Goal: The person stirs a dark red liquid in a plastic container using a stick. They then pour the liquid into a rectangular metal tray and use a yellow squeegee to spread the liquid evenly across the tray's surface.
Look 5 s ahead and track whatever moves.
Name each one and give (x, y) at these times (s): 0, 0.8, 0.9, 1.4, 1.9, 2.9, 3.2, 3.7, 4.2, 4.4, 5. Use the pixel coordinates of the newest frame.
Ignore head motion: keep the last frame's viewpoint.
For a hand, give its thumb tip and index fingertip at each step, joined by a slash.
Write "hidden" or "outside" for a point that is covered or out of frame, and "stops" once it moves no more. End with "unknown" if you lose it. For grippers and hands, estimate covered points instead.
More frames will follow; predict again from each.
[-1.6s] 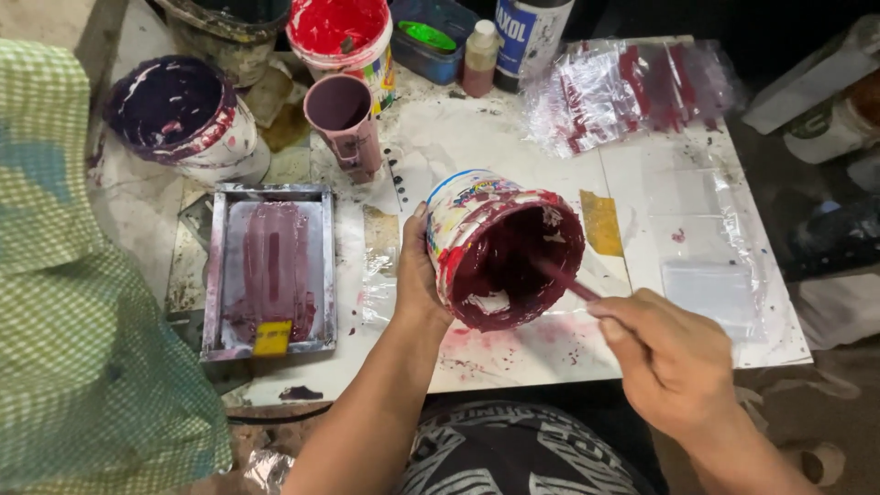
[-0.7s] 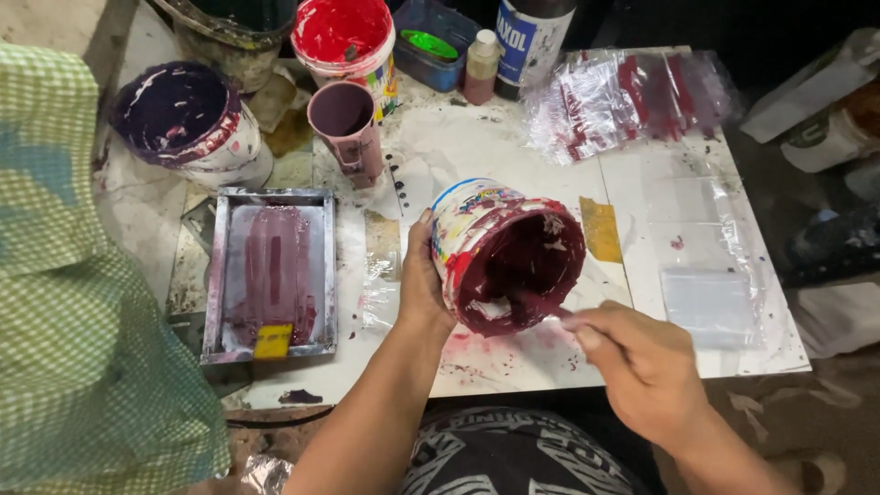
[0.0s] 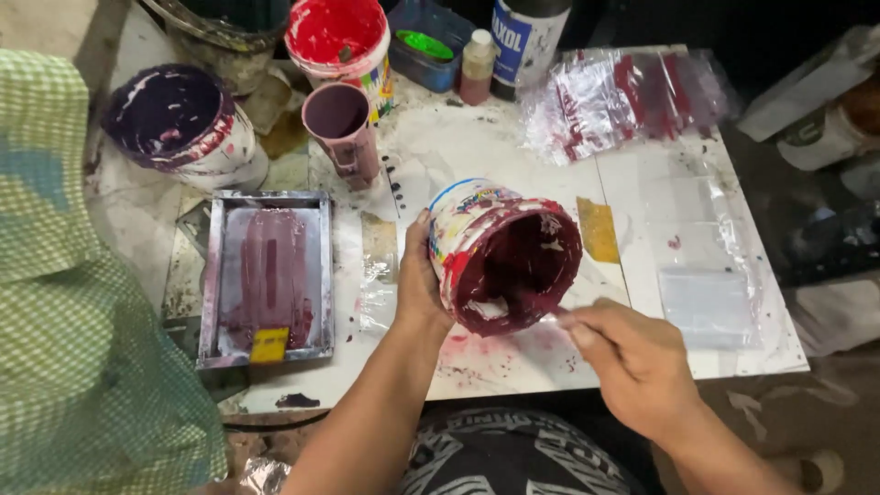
white plastic tub of dark red ink: (503, 256) (492, 240) (488, 240) (483, 207) (507, 156) (497, 135) stops
ink-stained stirring stick: (553, 309) (545, 135) stops
rectangular metal screen frame tray: (267, 281) (267, 281) (267, 281) (267, 281) (267, 281) (267, 281) (267, 281) (267, 281) (273, 272) (274, 273) (350, 293)
left hand: (428, 211)/(456, 215) (421, 196)/(450, 205) (421, 204)/(443, 198) (414, 184)/(451, 182) (443, 141)/(453, 155) (432, 176)/(430, 180) (290, 228)/(273, 225) (231, 285)/(203, 283) (224, 294)/(222, 294) (221, 298)/(221, 299) (298, 317)/(283, 320)
right hand: (578, 329)/(561, 321) (642, 309)/(614, 256) (604, 287)/(592, 250) (511, 250)/(508, 224) (535, 198)/(541, 183) (542, 212)/(549, 187) (498, 263)/(500, 253) (406, 316)/(393, 296) (346, 330)/(321, 306) (340, 331)/(319, 309) (420, 341)/(408, 320)

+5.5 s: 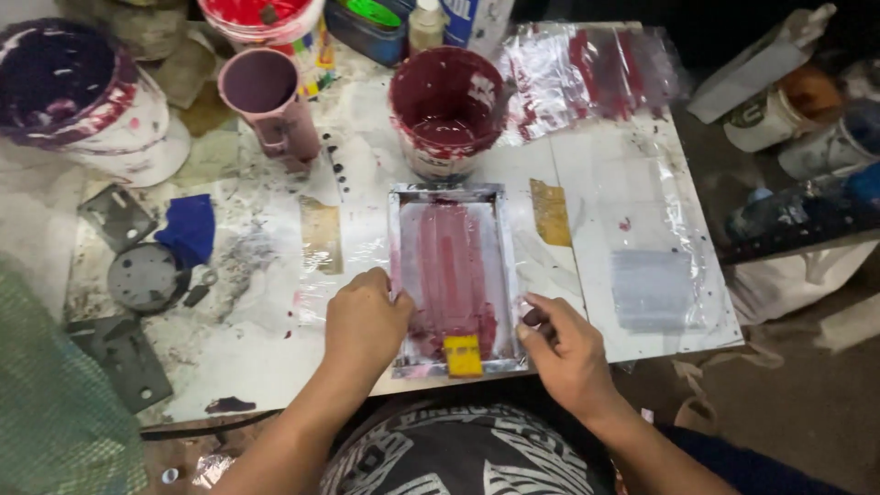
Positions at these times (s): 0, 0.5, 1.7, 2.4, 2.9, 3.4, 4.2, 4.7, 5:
rectangular metal screen frame tray: (452, 281) (494, 266) stops
left hand: (398, 297)/(386, 303) (434, 288)/(422, 296) (438, 291)/(424, 301) stops
right hand: (521, 331)/(523, 297) (569, 329)/(565, 311) (566, 338)/(565, 314) stops

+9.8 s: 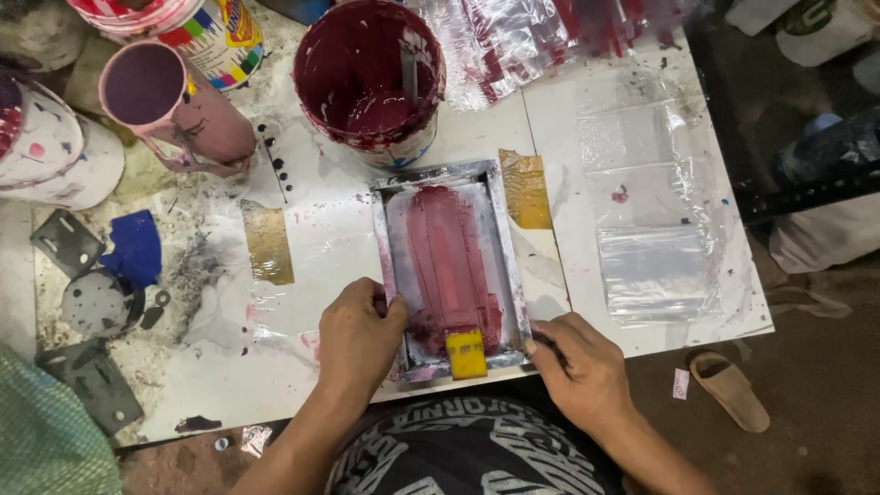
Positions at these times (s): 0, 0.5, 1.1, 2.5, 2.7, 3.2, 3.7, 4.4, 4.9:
ink-stained stirring stick: (410, 77) (410, 77) (410, 77) (410, 77) (410, 77) (410, 77) (424, 62) (486, 111) (488, 95)
left hand: (394, 302)/(381, 316) (394, 302)/(383, 313) (399, 301)/(384, 308) (417, 303)/(386, 256) (417, 303)/(393, 264) (417, 293)/(402, 268) (414, 294)/(396, 270) (411, 300)/(397, 268) (412, 302)/(397, 270)
right hand: (530, 344)/(531, 325) (531, 343)/(530, 325) (531, 342)/(528, 325) (528, 335)/(522, 311) (520, 327)/(516, 310) (415, 137)/(464, 46) (410, 64)/(416, 58) (552, 126)/(550, 114) (570, 116)/(562, 111)

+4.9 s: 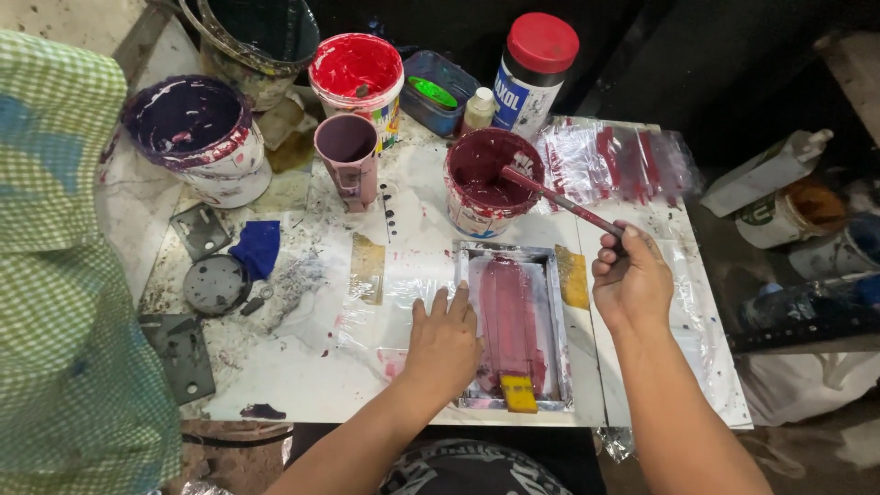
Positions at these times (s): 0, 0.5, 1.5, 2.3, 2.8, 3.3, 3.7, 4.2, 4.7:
ink-stained stirring stick: (567, 203) (561, 206) (590, 288) (570, 313) (573, 308) (588, 304) (603, 227) (531, 181) (498, 169)
right hand: (625, 228)/(621, 224) (612, 225)/(613, 220) (651, 313)/(646, 310) (624, 326)/(619, 321) (628, 324)/(625, 318) (640, 328)/(631, 324) (664, 262)/(653, 267) (538, 177)/(534, 177) (583, 205)/(538, 221)

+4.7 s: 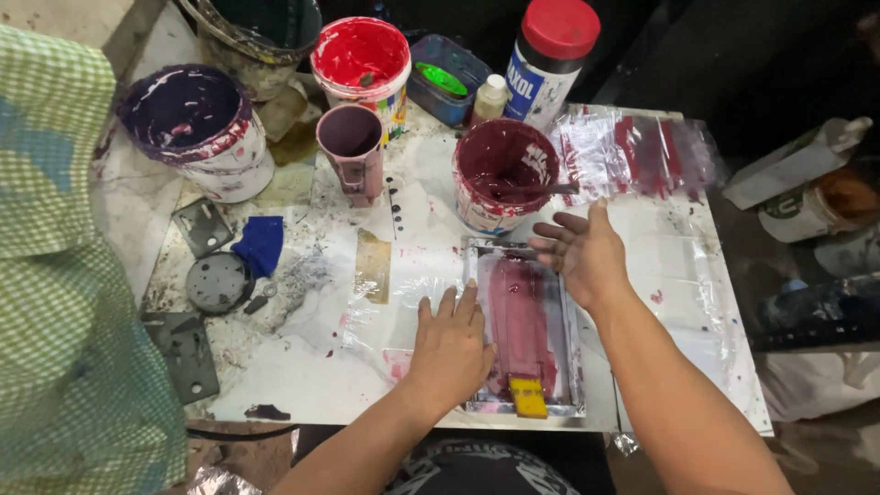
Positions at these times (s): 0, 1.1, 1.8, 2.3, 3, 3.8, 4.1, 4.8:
small yellow squeegee: (528, 396) (528, 396) (531, 379) (520, 261) (513, 263) (518, 266) (520, 282) (515, 262)
left hand: (497, 346)/(479, 309) (494, 346)/(480, 311) (492, 351)/(478, 307) (496, 356)/(476, 309) (487, 394)/(477, 308) (488, 405)/(477, 310) stops
right hand: (601, 201)/(552, 216) (542, 371)/(537, 339) (542, 375)/(538, 379) (529, 267)/(526, 261) (523, 271)/(521, 271) (529, 271)/(526, 268) (528, 284)/(527, 285) (520, 266)/(520, 266)

